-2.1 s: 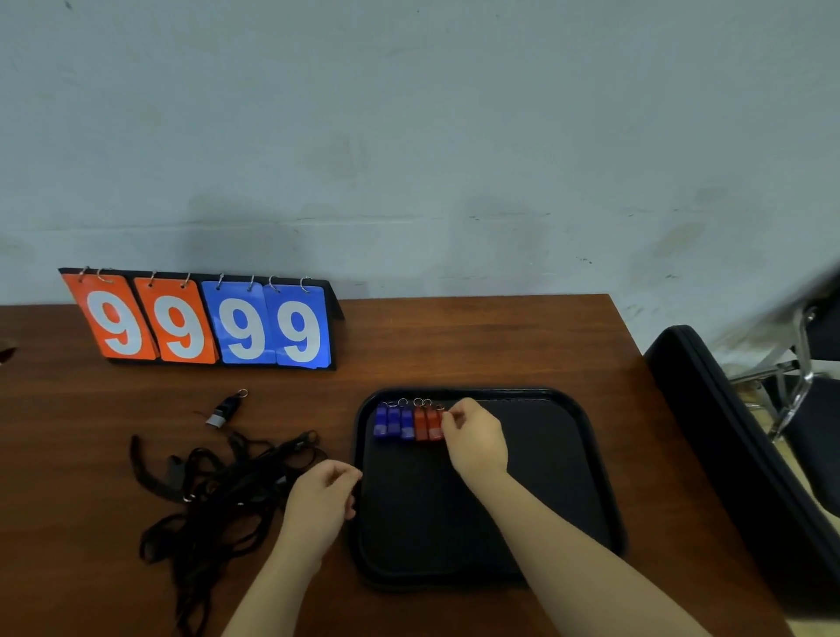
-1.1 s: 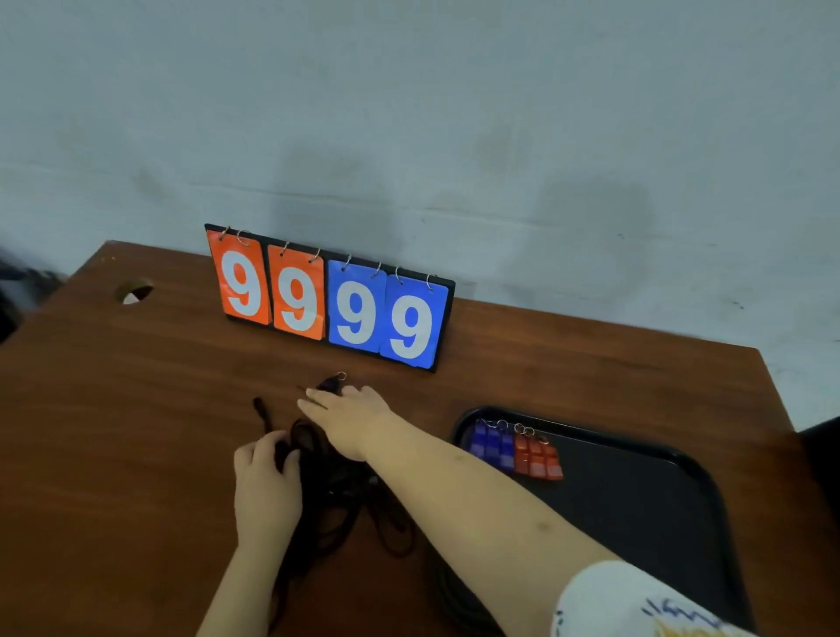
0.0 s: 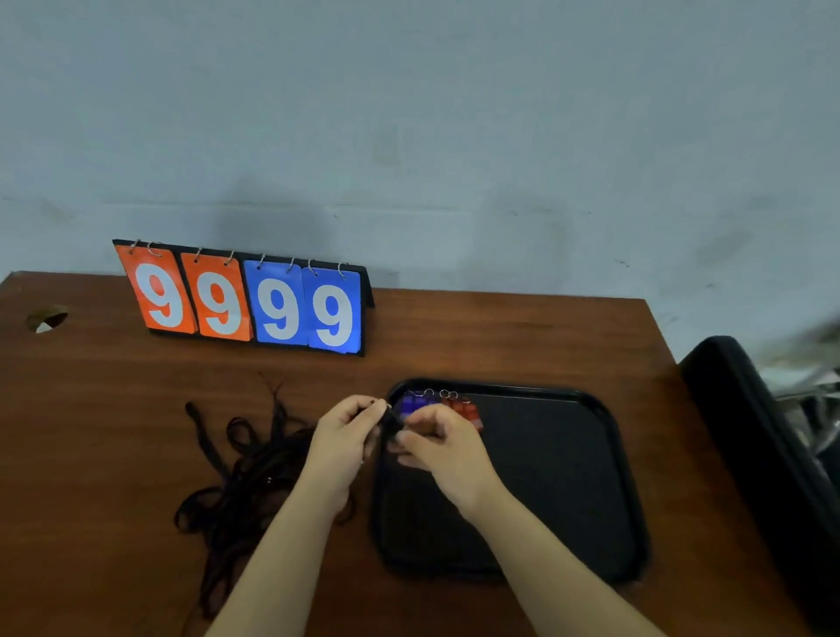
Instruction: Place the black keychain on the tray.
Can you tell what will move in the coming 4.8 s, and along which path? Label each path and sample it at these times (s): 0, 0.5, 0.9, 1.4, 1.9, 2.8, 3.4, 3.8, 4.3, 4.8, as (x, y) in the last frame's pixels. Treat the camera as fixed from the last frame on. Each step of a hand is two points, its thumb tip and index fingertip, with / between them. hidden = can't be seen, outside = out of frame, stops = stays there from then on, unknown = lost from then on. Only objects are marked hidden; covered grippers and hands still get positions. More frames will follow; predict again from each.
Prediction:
black whistle keychain: (392, 422) (493, 441) (507, 417) (487, 417) stops
black whistle keychain: (322, 438) (414, 448) (419, 440) (415, 443) (411, 443) (418, 450) (432, 452) (437, 453) (427, 465) (514, 410)
left hand: (379, 405)/(391, 415) (426, 464)/(399, 428) (418, 450)/(401, 439) (408, 446)/(401, 443) (404, 445)/(395, 443) (398, 443)/(400, 439) (405, 449)/(414, 436) (417, 455)/(416, 445) (392, 432)/(401, 426) (389, 445)/(402, 445)
right hand: (398, 434)/(400, 423) (501, 453)/(497, 447) (511, 427)/(511, 424) (495, 419)/(495, 417) (462, 455)/(463, 454) (439, 459)/(430, 440) (469, 448)/(474, 451) (443, 437)/(431, 435) (438, 467)/(434, 456) (512, 421)/(518, 416)

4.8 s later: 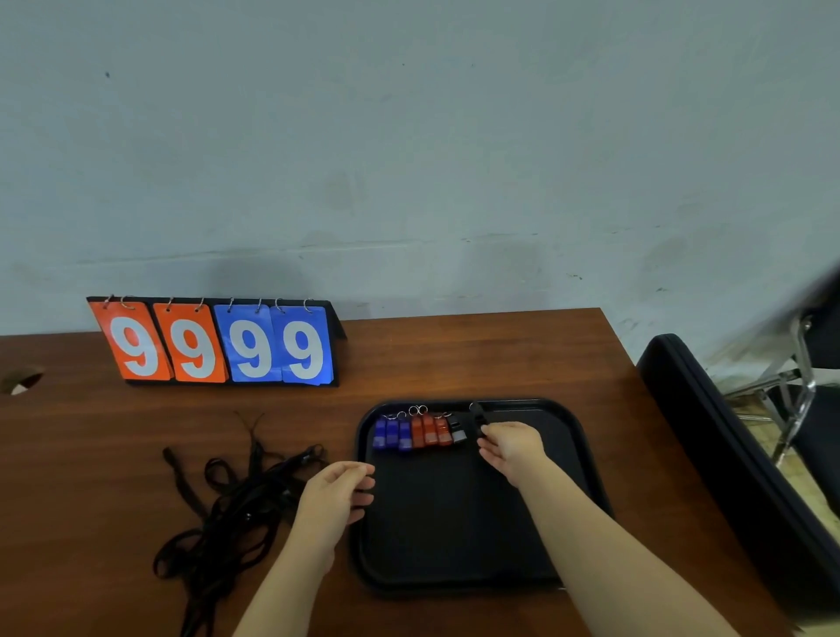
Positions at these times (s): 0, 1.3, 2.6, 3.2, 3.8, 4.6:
black whistle keychain: hidden hidden (261, 499) (264, 477) (233, 460) (340, 447)
tangled bunch of black lanyards: (236, 517) (248, 508) (269, 499) (282, 482) (278, 492) (278, 520)
left hand: (360, 467)/(372, 466) (235, 531)/(232, 520) (238, 483)/(261, 480) (282, 477)/(281, 463) (234, 463)/(225, 448) (325, 444)/(335, 423)
right hand: (480, 433)/(485, 427) (325, 497)/(318, 490) (292, 459)/(286, 462) (300, 451)/(291, 452) (311, 438)/(307, 442) (344, 468)/(348, 452)

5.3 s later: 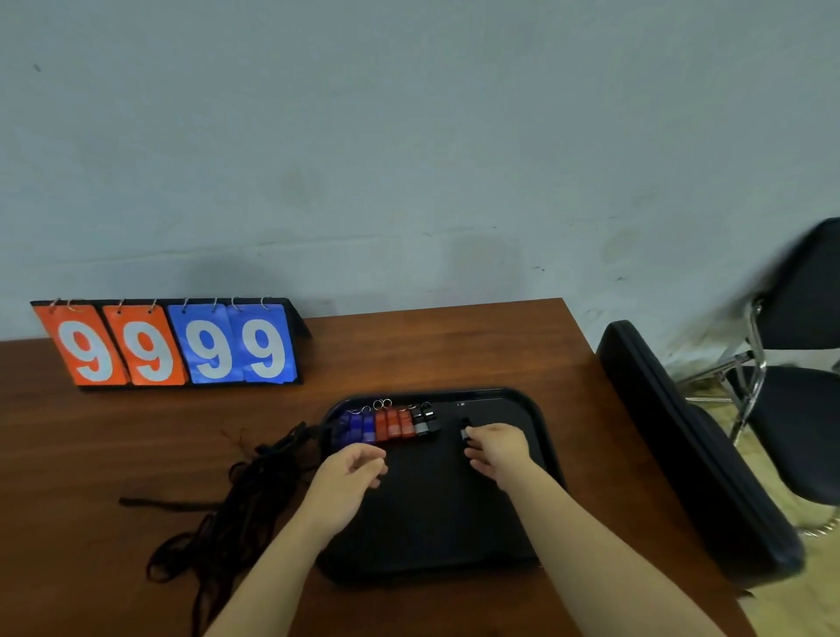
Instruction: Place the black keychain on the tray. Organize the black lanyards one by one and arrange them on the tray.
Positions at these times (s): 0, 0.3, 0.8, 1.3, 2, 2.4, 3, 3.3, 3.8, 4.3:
black whistle keychain: (465, 424) (450, 418) (441, 417) stops
tangled bunch of black lanyards: (249, 506) (249, 506) (249, 506) (225, 520) (152, 551) (158, 552) (177, 563) stops
black lanyard: hidden hidden hidden hidden (232, 492) (234, 517) (111, 448) (125, 394) (331, 411) (501, 473)
left hand: (377, 460)/(388, 449) (362, 465)/(370, 454) (328, 473)/(330, 458) (198, 527)/(194, 518) (245, 497)/(245, 465) (261, 519)/(250, 491) (194, 366)/(193, 356) (224, 407)/(241, 415) (212, 429)/(224, 449) (305, 462)/(302, 456)
right hand: (465, 432)/(470, 434) (458, 424)/(461, 426) (458, 415)/(458, 421) (373, 447)/(367, 452) (287, 503)/(286, 492) (263, 529)/(273, 532) (190, 394)/(187, 381) (228, 272)/(212, 280) (488, 316)/(478, 318) (596, 410)/(597, 405)

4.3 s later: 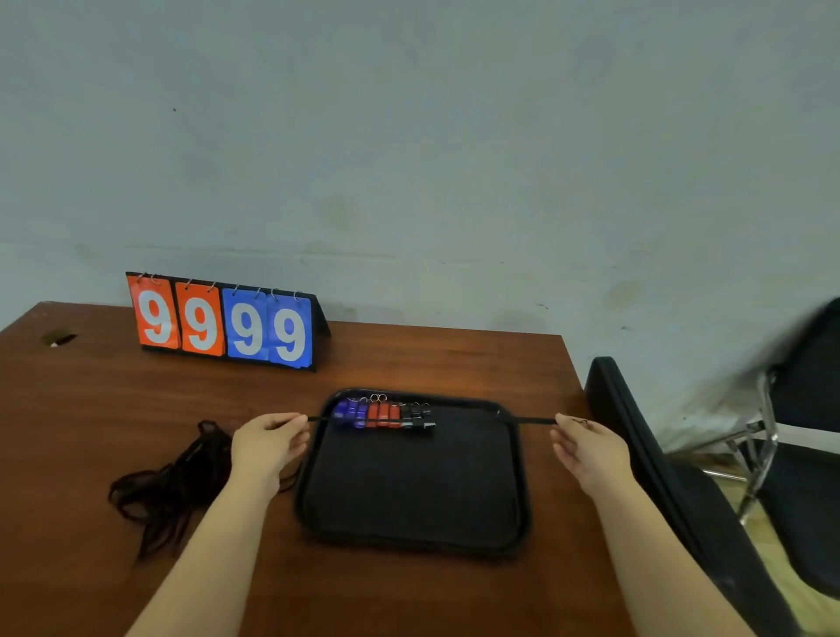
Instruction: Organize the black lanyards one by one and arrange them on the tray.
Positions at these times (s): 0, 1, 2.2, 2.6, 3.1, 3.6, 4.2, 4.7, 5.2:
tangled bunch of black lanyards: (181, 486) (181, 486) (181, 486) (181, 486) (181, 486) (222, 479) (211, 479) (202, 467) (222, 441)
black lanyard: (440, 420) (415, 434) (401, 442) stops
black lanyard: hidden hidden hidden hidden (282, 438) (284, 369) (313, 360) (319, 361) (288, 449)
left hand: (302, 419)/(301, 415) (295, 426)/(294, 424) (306, 474)/(298, 465) (284, 485)/(293, 466) (287, 446)/(286, 440) (254, 402)/(258, 410) (192, 419)/(199, 419) (172, 412)/(190, 404) (221, 370)/(231, 379)
right hand: (557, 420)/(561, 418) (538, 469)/(533, 463) (486, 446)/(493, 435) (380, 471)/(378, 455) (315, 450)/(317, 440) (346, 318)/(341, 317) (454, 293)/(448, 294) (464, 305)/(454, 302) (213, 407)/(230, 414)

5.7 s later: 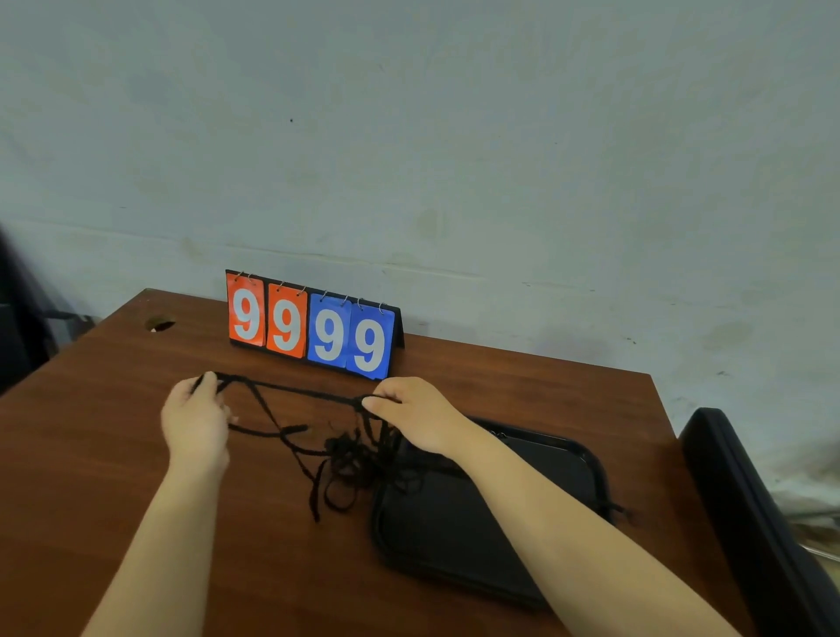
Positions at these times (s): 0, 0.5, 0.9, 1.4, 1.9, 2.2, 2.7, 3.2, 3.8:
tangled bunch of black lanyards: (350, 457) (351, 477) (343, 471) (389, 465) (378, 458) (284, 492) (252, 496) stops
black lanyard: (370, 420) (363, 411) (405, 386) (468, 387) (438, 378) (475, 371) (448, 377) (510, 458) (498, 505)
left hand: (205, 377)/(218, 374) (340, 431)/(343, 382) (331, 446)/(337, 467) (224, 466)/(203, 482) (400, 449)/(401, 455) (283, 460)/(251, 451) (445, 374)/(457, 387) (373, 436)/(374, 437) (374, 474)/(371, 474)
right hand: (362, 394)/(372, 415) (358, 370)/(362, 388) (425, 319)/(418, 338) (467, 316)/(462, 333) (449, 295)/(442, 316) (484, 288)/(475, 308) (494, 360)/(483, 370) (659, 476)/(659, 471) (638, 545)/(646, 536)

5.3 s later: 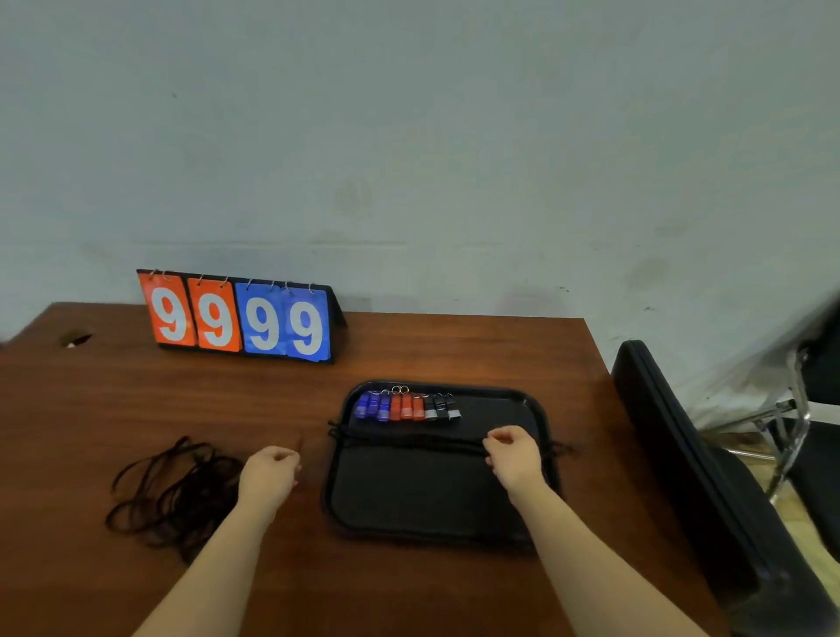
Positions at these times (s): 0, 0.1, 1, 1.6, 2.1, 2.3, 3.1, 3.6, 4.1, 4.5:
tangled bunch of black lanyards: (190, 496) (190, 496) (172, 489) (227, 457) (242, 414) (240, 408) (224, 390) (231, 413) (232, 451) (234, 407)
black lanyard: hidden hidden (276, 419) (264, 366) (311, 381) (257, 386) (221, 362) (272, 376) (296, 380) (274, 391)
left hand: (293, 453)/(298, 459) (284, 466)/(284, 473) (272, 425)/(273, 419) (258, 400)/(263, 401) (235, 382)/(251, 362) (228, 360)/(239, 352) (242, 376)/(262, 366) (227, 377)/(228, 376) (254, 415)/(253, 416) (249, 381)/(252, 384)
right hand: (489, 440)/(488, 435) (453, 441)/(452, 434) (322, 439)/(319, 440) (289, 302)/(277, 302) (327, 324)/(302, 319) (261, 386)/(267, 379) (247, 363)/(262, 384) (290, 328)/(293, 361) (324, 320)/(318, 338) (261, 367)/(261, 373)

